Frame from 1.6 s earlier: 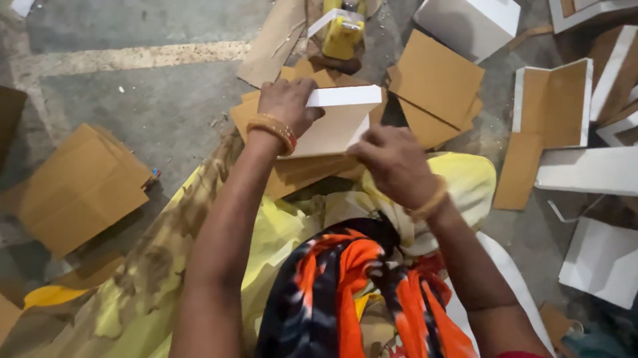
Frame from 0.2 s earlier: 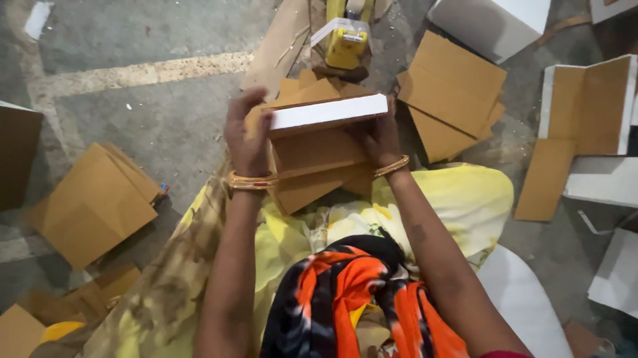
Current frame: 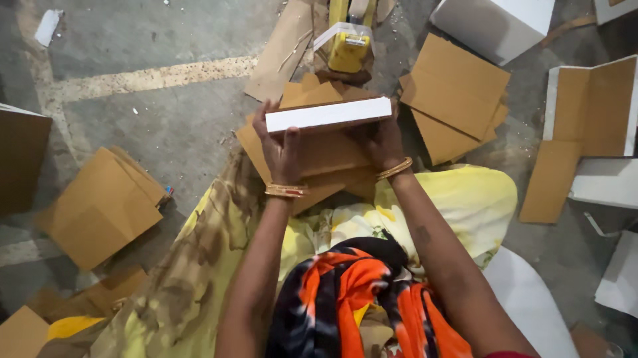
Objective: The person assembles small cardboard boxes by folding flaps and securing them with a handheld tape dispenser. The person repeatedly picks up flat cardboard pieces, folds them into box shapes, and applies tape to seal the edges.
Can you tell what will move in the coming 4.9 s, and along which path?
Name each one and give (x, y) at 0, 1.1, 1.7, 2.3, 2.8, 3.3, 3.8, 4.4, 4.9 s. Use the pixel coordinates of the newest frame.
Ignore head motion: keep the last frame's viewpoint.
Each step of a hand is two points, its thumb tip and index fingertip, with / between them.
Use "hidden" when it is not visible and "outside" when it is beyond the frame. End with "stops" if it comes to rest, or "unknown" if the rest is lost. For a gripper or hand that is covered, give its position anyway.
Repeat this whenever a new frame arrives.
white foam corner piece lined with cardboard: (327, 134) (328, 136) (326, 132) (329, 132) (327, 133) (330, 137) (338, 150) (337, 146) (361, 149)
left hand: (288, 130)/(267, 105) (320, 128)/(316, 104) (323, 123)/(316, 104) (320, 128)/(318, 107) (314, 123)/(317, 104) (320, 125)/(322, 107) (328, 135)/(337, 118) (328, 130)/(338, 112) (301, 127)/(315, 111)
right hand: (348, 133)/(359, 112) (383, 98)/(374, 79) (357, 138)/(355, 138) (366, 129)/(374, 117) (369, 71)/(382, 42) (358, 85)/(375, 42) (367, 126)/(354, 100) (355, 144)/(373, 123) (431, 118)/(421, 108)

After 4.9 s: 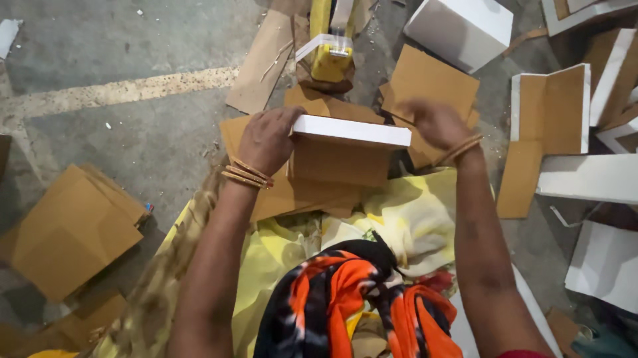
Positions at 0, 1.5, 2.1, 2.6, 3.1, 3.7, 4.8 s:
white foam corner piece lined with cardboard: (347, 149) (359, 130) (357, 137) (360, 148) (359, 150) (359, 149) (316, 137)
left hand: (287, 129)/(300, 113) (325, 128)/(323, 104) (327, 136)/(318, 101) (322, 144)/(326, 117) (330, 152)/(325, 112) (325, 145)/(321, 120) (301, 132)/(296, 112)
right hand: (411, 117)/(401, 108) (353, 137)/(357, 130) (339, 78)/(352, 36) (329, 103)/(330, 96) (331, 110)/(326, 91) (325, 93)/(330, 79) (360, 175)/(359, 160)

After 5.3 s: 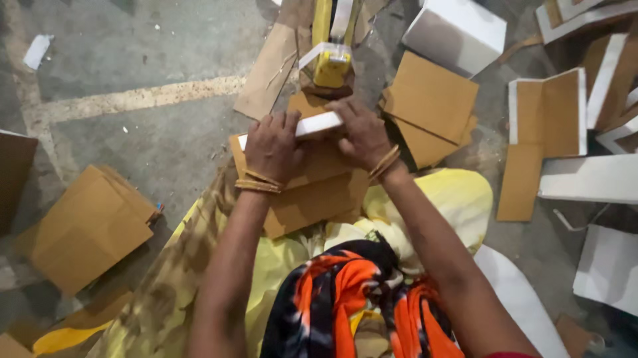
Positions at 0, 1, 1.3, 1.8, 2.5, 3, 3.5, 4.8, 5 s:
white foam corner piece lined with cardboard: (314, 145) (315, 146) (313, 144) (313, 146) (313, 148) (323, 164) (321, 161) (342, 154) (359, 140)
left hand: (301, 146)/(296, 120) (299, 131)/(299, 121) (305, 133)/(299, 115) (299, 135)/(299, 115) (296, 129)/(300, 115) (313, 146)/(318, 131) (313, 146)/(320, 130) (298, 136)/(306, 120) (305, 132)/(312, 115)
right hand: (343, 134)/(328, 105) (350, 112)/(350, 110) (338, 143)/(337, 140) (343, 134)/(357, 134) (335, 87)/(351, 53) (353, 141)/(356, 111) (365, 146)/(367, 127) (339, 66)/(341, 74) (337, 142)/(334, 138)

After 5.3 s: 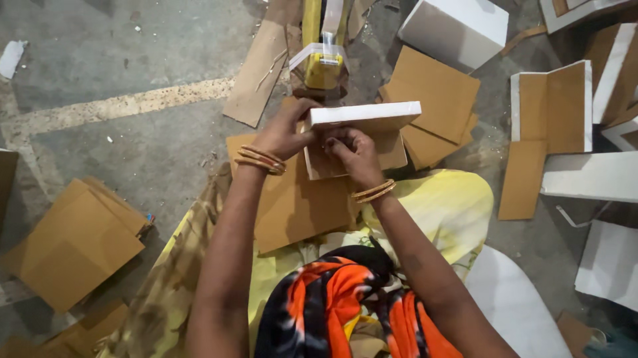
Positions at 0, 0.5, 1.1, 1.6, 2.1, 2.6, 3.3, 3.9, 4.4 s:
white foam corner piece lined with cardboard: (364, 134) (366, 131) (356, 140) (355, 139) (358, 151) (354, 159) (357, 152) (359, 148) (212, 109)
left hand: (316, 134)/(319, 109) (335, 129)/(322, 109) (323, 140)/(318, 108) (316, 139)/(315, 107) (323, 153)/(320, 129) (336, 157)/(335, 129) (314, 149)/(317, 124) (328, 149)/(318, 105) (303, 147)/(285, 121)
right hand: (330, 141)/(328, 137) (333, 146)/(330, 139) (334, 83)/(346, 45) (331, 100)/(343, 50) (331, 122)/(321, 104) (337, 120)/(321, 108) (356, 153)/(358, 117) (380, 147)/(371, 119) (244, 108)/(239, 61)

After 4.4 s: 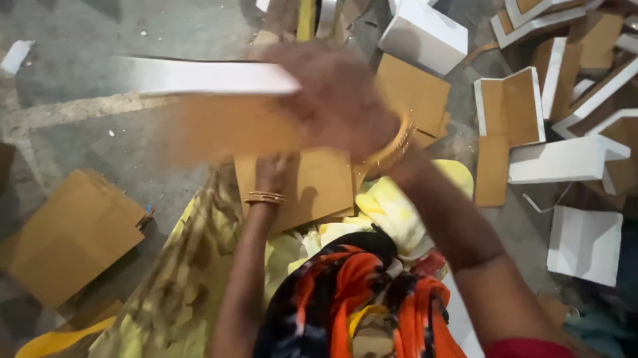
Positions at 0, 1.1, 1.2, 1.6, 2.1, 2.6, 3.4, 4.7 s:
white foam corner piece: (425, 37) (425, 37) (429, 30) (450, 56) (282, 173) (290, 177) (346, 134) (382, 121)
brown cardboard backing sheet: (309, 189) (309, 189) (309, 189) (309, 189) (309, 189) (309, 189) (298, 186) (293, 176)
left hand: (297, 154)/(279, 131) (288, 162)/(260, 132) (289, 162)/(260, 132) (280, 159)/(250, 129) (215, 144)/(215, 132) (253, 156)/(245, 145) (287, 177)/(280, 154) (278, 181)/(266, 135)
right hand: (258, 105)/(255, 63) (466, 42)/(493, 40) (454, 50)/(477, 46) (458, 98)/(464, 84) (337, 199)/(323, 182) (337, 212)/(329, 179) (363, 173)/(370, 153) (387, 160)/(398, 144)

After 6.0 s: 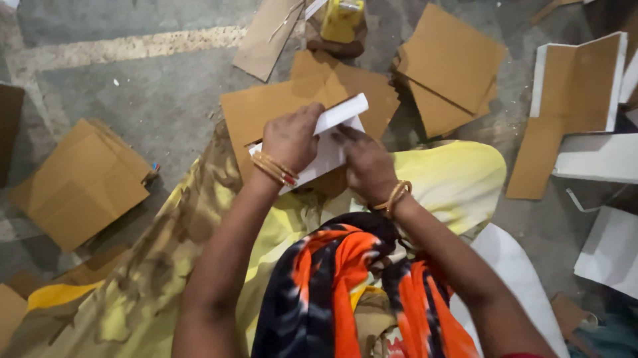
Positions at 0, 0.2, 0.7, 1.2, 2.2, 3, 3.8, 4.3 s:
white foam corner piece: (324, 139) (338, 139) (329, 132) (326, 131) (336, 123) (329, 123) (328, 111) (331, 113)
brown cardboard sheet: (451, 59) (451, 59) (451, 59) (451, 59) (452, 38) (444, 14) (312, 151) (332, 140)
brown cardboard backing sheet: (334, 103) (356, 105) (333, 101) (330, 97) (353, 87) (345, 90) (341, 96) (348, 97)
left hand: (315, 132)/(321, 110) (326, 132)/(334, 114) (305, 128)/(286, 82) (301, 129)/(288, 104) (331, 118)/(318, 97) (329, 120)/(315, 102) (332, 130)/(316, 108) (316, 129)/(317, 106)
right hand: (352, 161)/(334, 132) (386, 131)/(416, 100) (364, 127)/(374, 102) (347, 121)/(370, 85) (427, 81)/(435, 55) (441, 83)/(451, 59) (313, 171)/(312, 143) (364, 131)/(388, 90)

